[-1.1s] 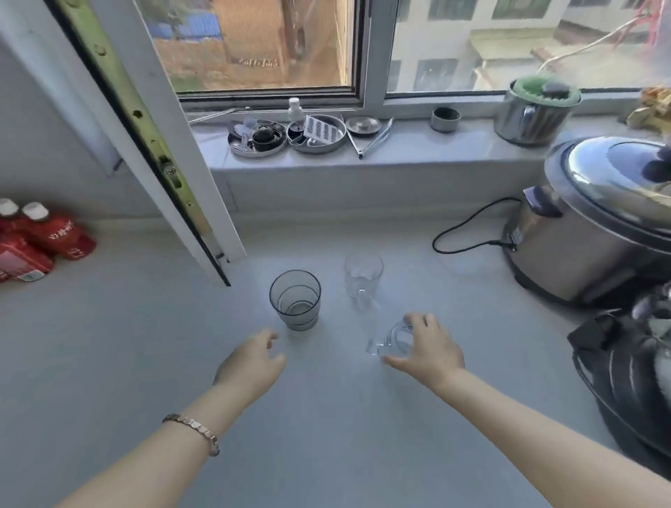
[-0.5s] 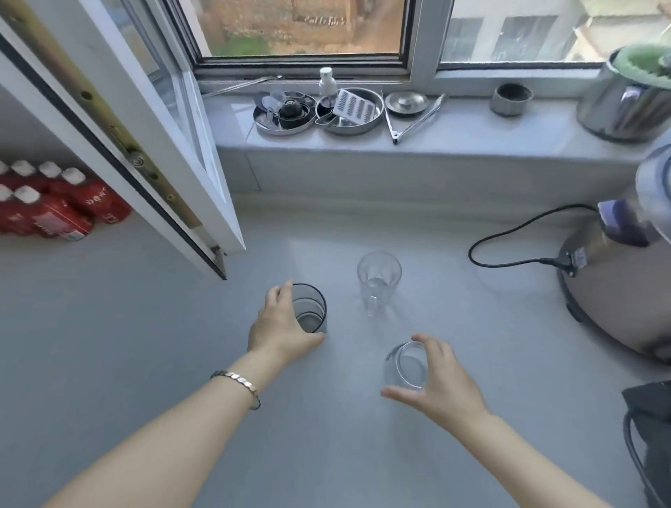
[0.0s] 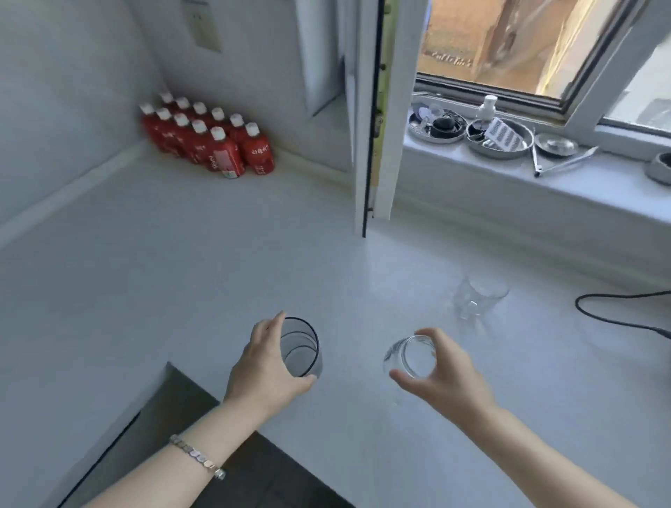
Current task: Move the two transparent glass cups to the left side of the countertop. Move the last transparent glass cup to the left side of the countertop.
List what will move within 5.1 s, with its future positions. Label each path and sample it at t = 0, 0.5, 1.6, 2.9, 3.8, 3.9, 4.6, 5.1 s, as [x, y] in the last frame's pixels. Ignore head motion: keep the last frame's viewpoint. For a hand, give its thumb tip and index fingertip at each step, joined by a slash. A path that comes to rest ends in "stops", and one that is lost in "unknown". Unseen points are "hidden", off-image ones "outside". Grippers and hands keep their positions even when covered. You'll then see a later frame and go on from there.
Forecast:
smoky gray glass tumbler: [299, 349] outside outside outside stops
small clear glass mug: [410, 359] outside outside outside stops
flared clear glass cup with handle: [479, 294] [479, 294] [479, 294] [479, 294] [479, 294] [479, 294] [478, 291] [453, 298]
left hand: [319, 370]/[282, 304] outside unknown
right hand: [391, 371]/[412, 334] outside outside outside [374, 494]/[404, 473] [413, 461]/[440, 445] [469, 281]/[511, 258] [451, 310]/[460, 272]

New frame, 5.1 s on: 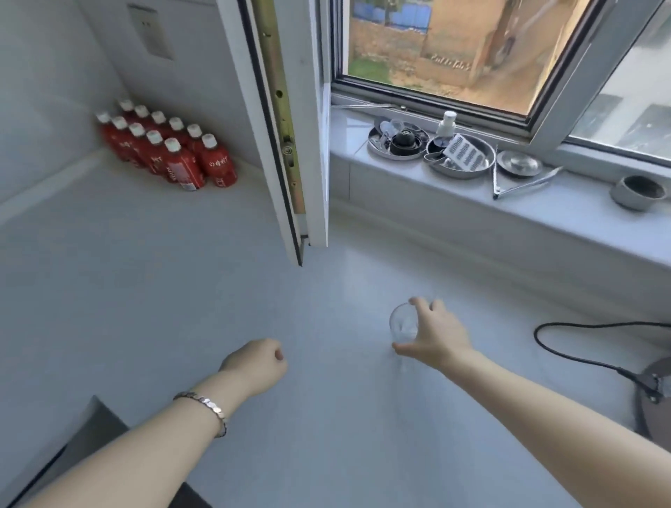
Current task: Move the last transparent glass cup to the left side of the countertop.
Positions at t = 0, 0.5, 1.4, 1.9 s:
flared clear glass cup with handle: [406, 326] outside outside outside
left hand: [279, 357]/[279, 357] outside unknown
right hand: [394, 344]/[409, 301] outside/[61, 472] outside outside

